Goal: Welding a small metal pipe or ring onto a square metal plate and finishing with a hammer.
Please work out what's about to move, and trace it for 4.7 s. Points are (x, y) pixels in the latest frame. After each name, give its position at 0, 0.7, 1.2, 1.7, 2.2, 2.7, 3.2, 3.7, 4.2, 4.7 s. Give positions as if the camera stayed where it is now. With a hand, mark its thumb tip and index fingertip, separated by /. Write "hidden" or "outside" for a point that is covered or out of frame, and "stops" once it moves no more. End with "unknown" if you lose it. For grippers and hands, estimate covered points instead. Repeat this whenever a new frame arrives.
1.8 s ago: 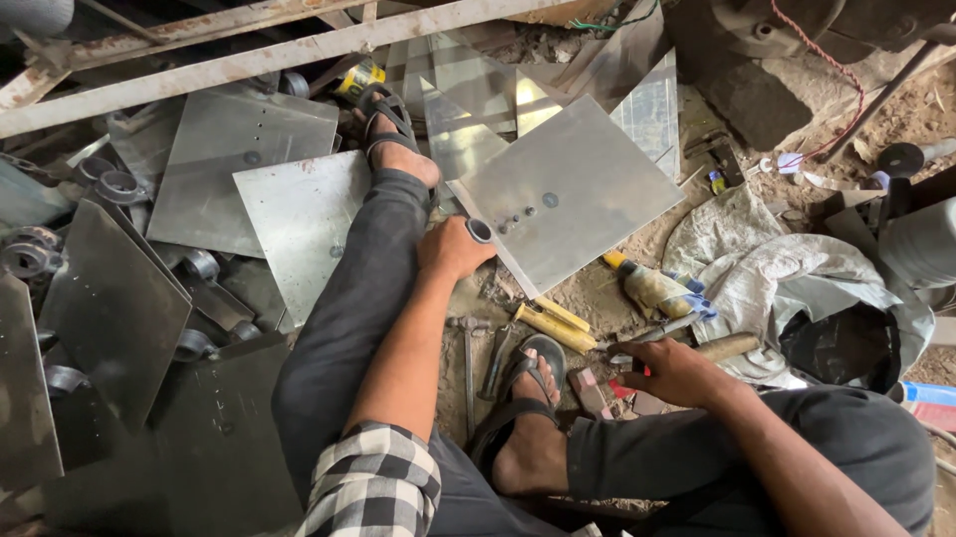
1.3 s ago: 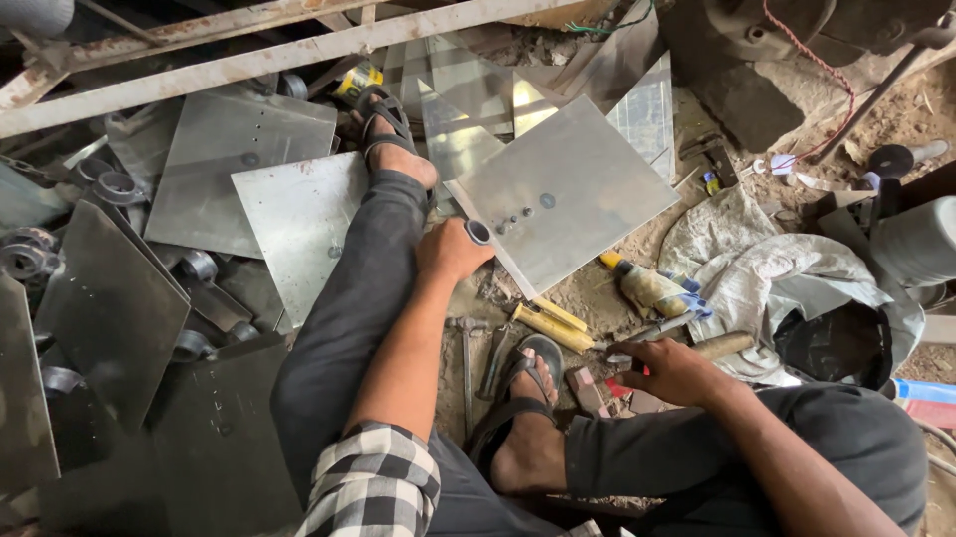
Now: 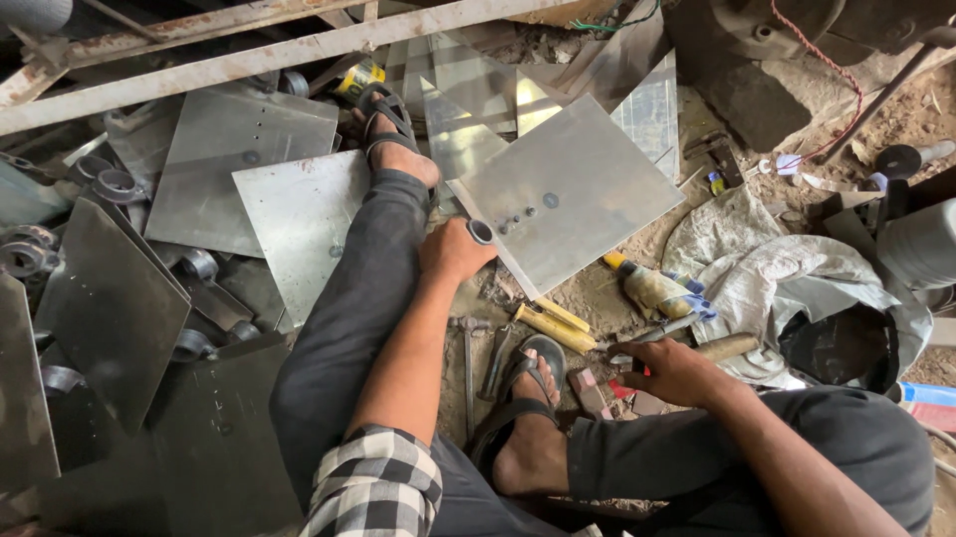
yellow welding electrode holder: (651, 286) (651, 286) (651, 286) (651, 286) (651, 280) (698, 293) (716, 329) (662, 360) (651, 362) (653, 366)
right hand: (619, 381)/(610, 352) (620, 378)/(610, 347) (593, 348)/(587, 277) (635, 331)/(641, 301) (649, 296)/(659, 271) (714, 315)/(718, 272) (762, 354)/(741, 307) (645, 399)/(673, 350) (636, 401)/(657, 352) (641, 403)/(665, 350)

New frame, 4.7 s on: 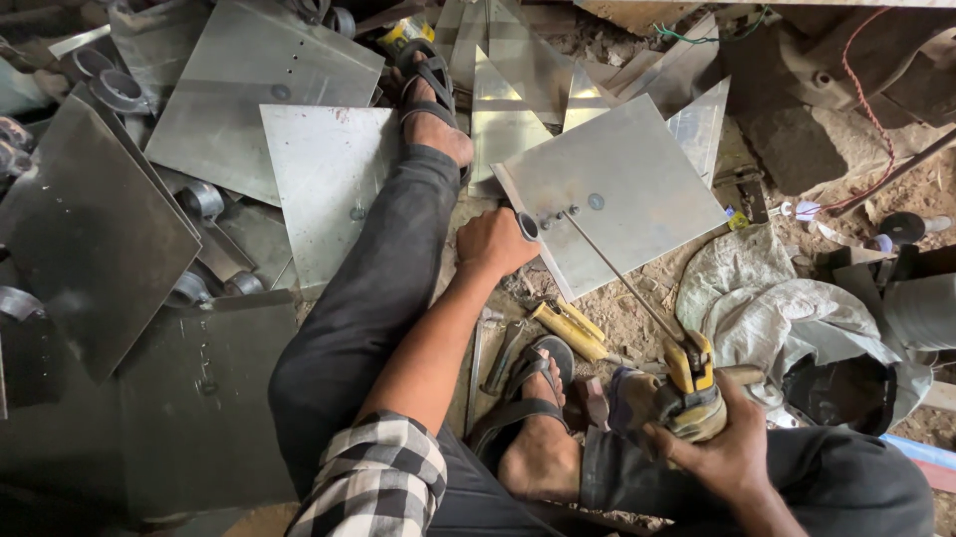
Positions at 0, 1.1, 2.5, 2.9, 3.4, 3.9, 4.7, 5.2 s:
left hand: (533, 244)/(512, 235) (536, 234)/(513, 234) (539, 237)/(529, 224) (535, 243)/(515, 234) (545, 235)/(517, 239) (536, 239)/(515, 233) (546, 229)/(518, 234) (540, 238)/(515, 233)

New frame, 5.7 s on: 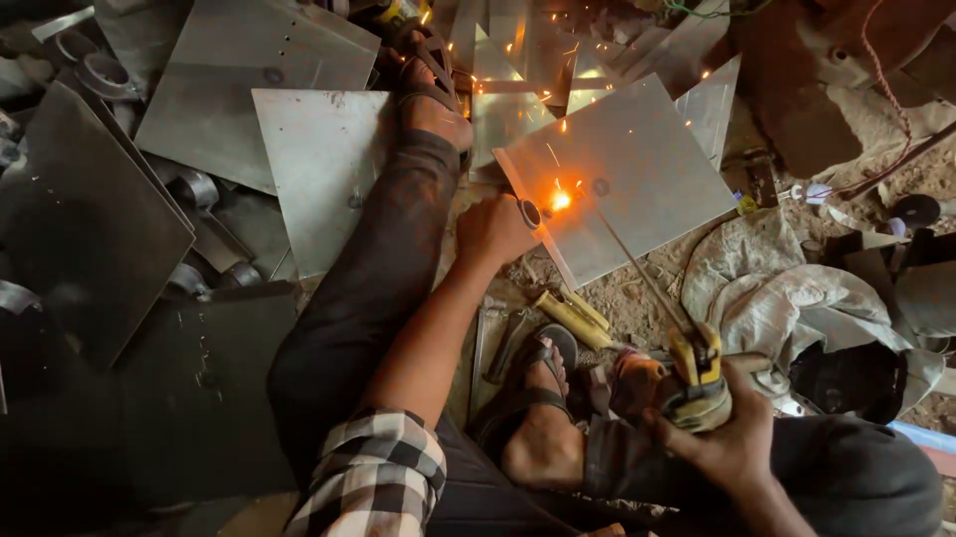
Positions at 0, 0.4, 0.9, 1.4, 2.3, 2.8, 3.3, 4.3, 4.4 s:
hammer with red and wooden handle: (674, 376) (674, 376) (674, 376) (674, 376) (674, 376) (674, 376) (674, 376) (734, 340) (728, 315)
yellow welding electrode holder: (696, 388) (688, 388) (698, 392) (692, 385) (810, 350) (745, 289) (705, 286) stops
left hand: (548, 213)/(515, 219) (552, 215)/(520, 221) (552, 231)/(521, 226) (548, 216)/(524, 221) (547, 221)/(523, 220) (543, 220)/(519, 218) stops
right hand: (656, 412)/(691, 369) (651, 421)/(683, 380) (651, 416)/(694, 382) (654, 416)/(685, 379) (751, 366)/(810, 345) (724, 313)/(753, 297) (692, 294)/(718, 260) (741, 373)/(736, 342) (713, 351)/(725, 317)

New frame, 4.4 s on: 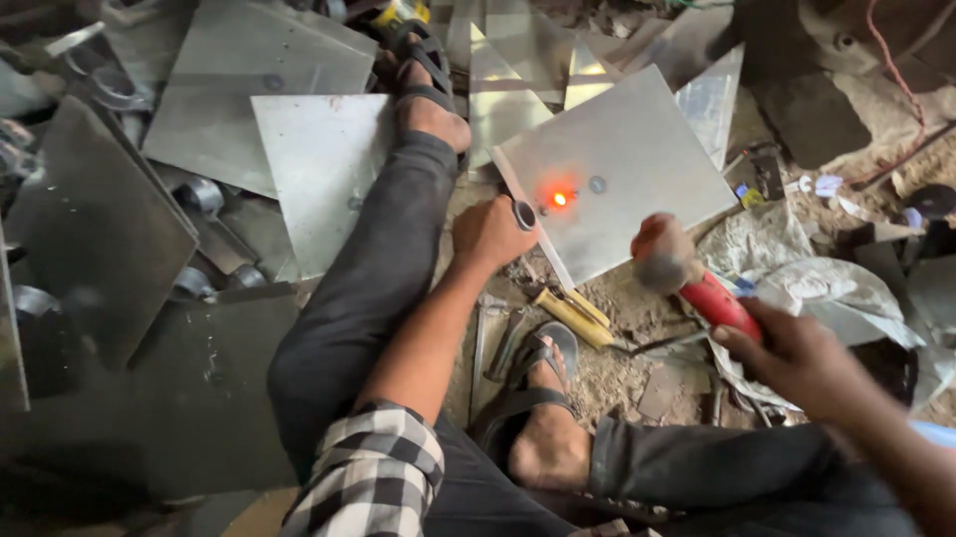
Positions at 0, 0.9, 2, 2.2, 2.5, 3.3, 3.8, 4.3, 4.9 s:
square metal plate with pipe ring: (614, 178) (634, 170) (620, 176) (624, 178) (612, 178) (615, 182) (609, 182) (612, 185) (605, 176)
hammer with red and wooden handle: (724, 310) (645, 260) (684, 228) (631, 252) (857, 202) (646, 268) (790, 190) (878, 215) (856, 216)
left hand: (535, 221)/(513, 219) (565, 223)/(540, 196) (546, 231)/(532, 215) (544, 233)/(532, 216) (536, 223)/(523, 216) (541, 229)/(525, 217) (539, 236)/(522, 223) (543, 232)/(523, 219) (529, 224)/(514, 213)
right hand: (709, 347)/(722, 313) (626, 252)/(634, 291) (676, 235)/(681, 237) (625, 245)/(629, 279) (796, 189)/(765, 238) (656, 278)/(670, 279) (685, 247)/(694, 271) (810, 258)/(816, 259) (792, 212)/(809, 223)

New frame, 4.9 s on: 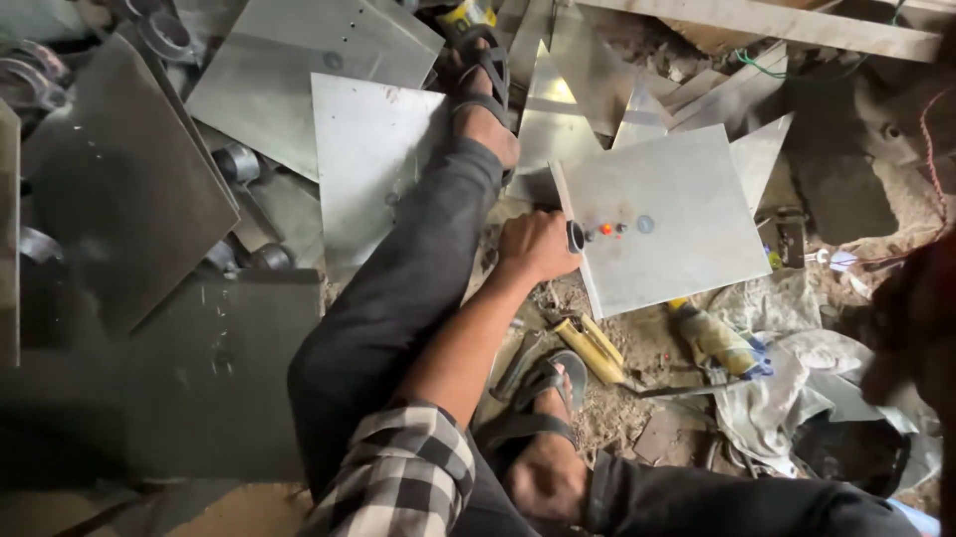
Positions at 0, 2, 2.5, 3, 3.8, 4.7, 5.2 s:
hammer with red and wooden handle: (919, 321) (662, 316) (749, 297) (900, 285) (674, 306) (689, 283) (650, 307)
right hand: (852, 301)/(864, 314) (664, 319)/(670, 352) (690, 303)/(701, 320) (887, 297)/(827, 332) (674, 304)/(664, 348) (680, 290)/(670, 323) (656, 302)/(653, 321)

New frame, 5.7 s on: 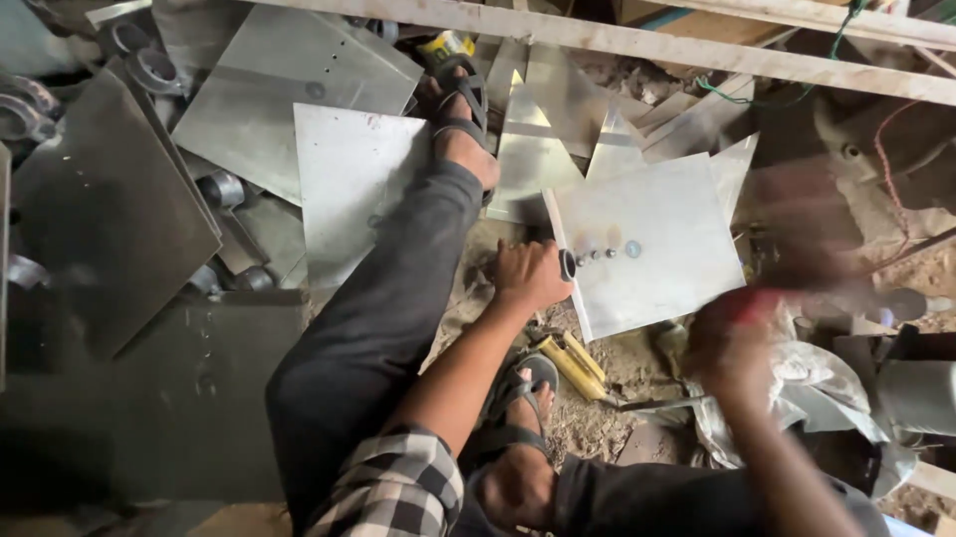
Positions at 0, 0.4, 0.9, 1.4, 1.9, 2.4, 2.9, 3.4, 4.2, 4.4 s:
square metal plate with pipe ring: (647, 246) (644, 248) (635, 253) (651, 251) (656, 252) (655, 250) (649, 246) (671, 279) (775, 389) (784, 396)
hammer with red and wooden handle: (754, 301) (759, 266) (677, 296) (698, 403) (647, 391) (635, 395) stops
left hand: (566, 279)/(550, 263) (566, 279)/(549, 265) (565, 283)/(547, 267) (563, 276)/(547, 264) (572, 278)/(547, 261) (568, 277)/(545, 259) (568, 276)/(543, 254) (564, 280)/(550, 249) (639, 291)/(597, 258) (650, 298)/(608, 262)
right hand: (714, 329)/(714, 328) (747, 306)/(738, 330) (687, 311)/(684, 336) (700, 419)/(731, 417) (660, 399)/(673, 406) (661, 374)/(673, 372) (713, 254)/(755, 232) (758, 282)/(745, 293) (913, 442)/(874, 424) (901, 461)/(855, 426)

